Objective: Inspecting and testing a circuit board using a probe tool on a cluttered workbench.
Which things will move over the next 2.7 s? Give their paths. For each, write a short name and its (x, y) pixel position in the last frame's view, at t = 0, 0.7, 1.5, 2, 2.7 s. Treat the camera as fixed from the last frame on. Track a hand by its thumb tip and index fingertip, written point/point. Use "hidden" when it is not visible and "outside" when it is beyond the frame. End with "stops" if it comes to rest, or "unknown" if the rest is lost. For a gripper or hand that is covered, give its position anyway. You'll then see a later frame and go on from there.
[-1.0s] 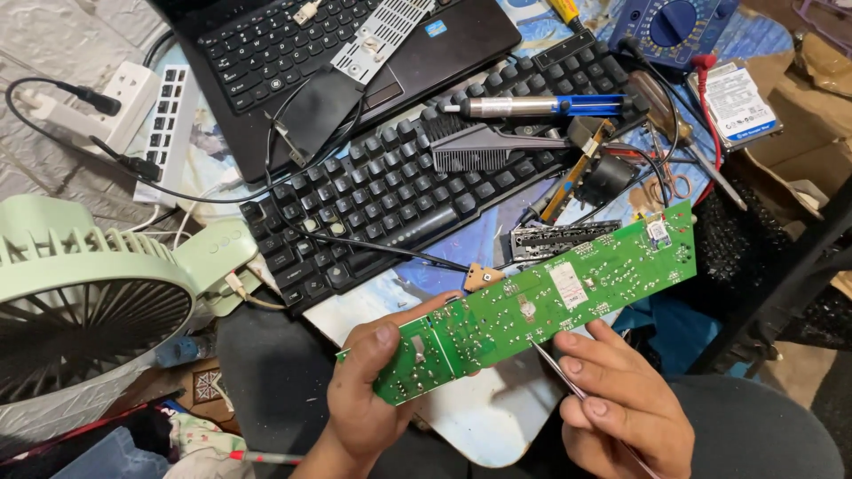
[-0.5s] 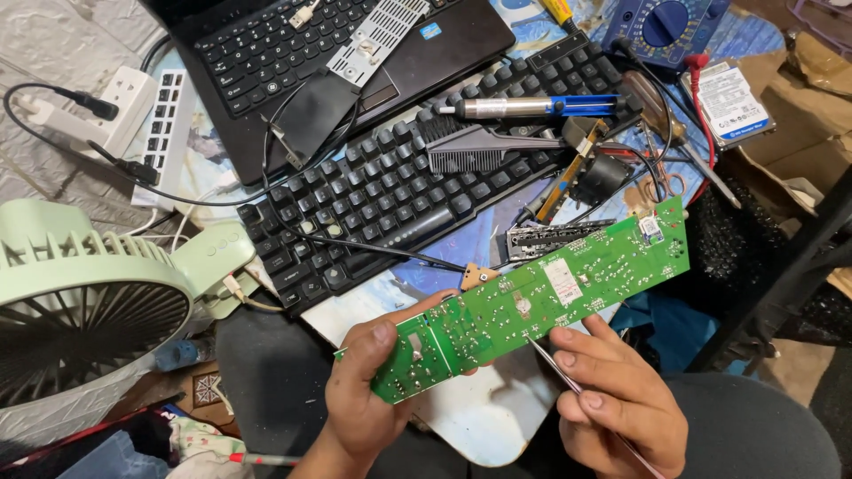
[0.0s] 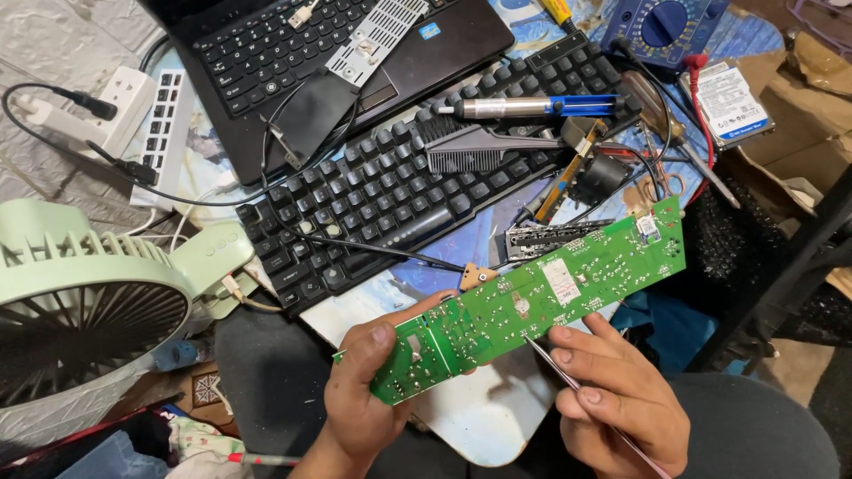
pink metal tweezers: (588, 400) (607, 400) (603, 399) (575, 405) (557, 402)
right hand: (568, 402)/(582, 385) (587, 401)/(606, 395) (579, 398)/(600, 392) (546, 407)/(564, 379) (540, 401)/(539, 380)

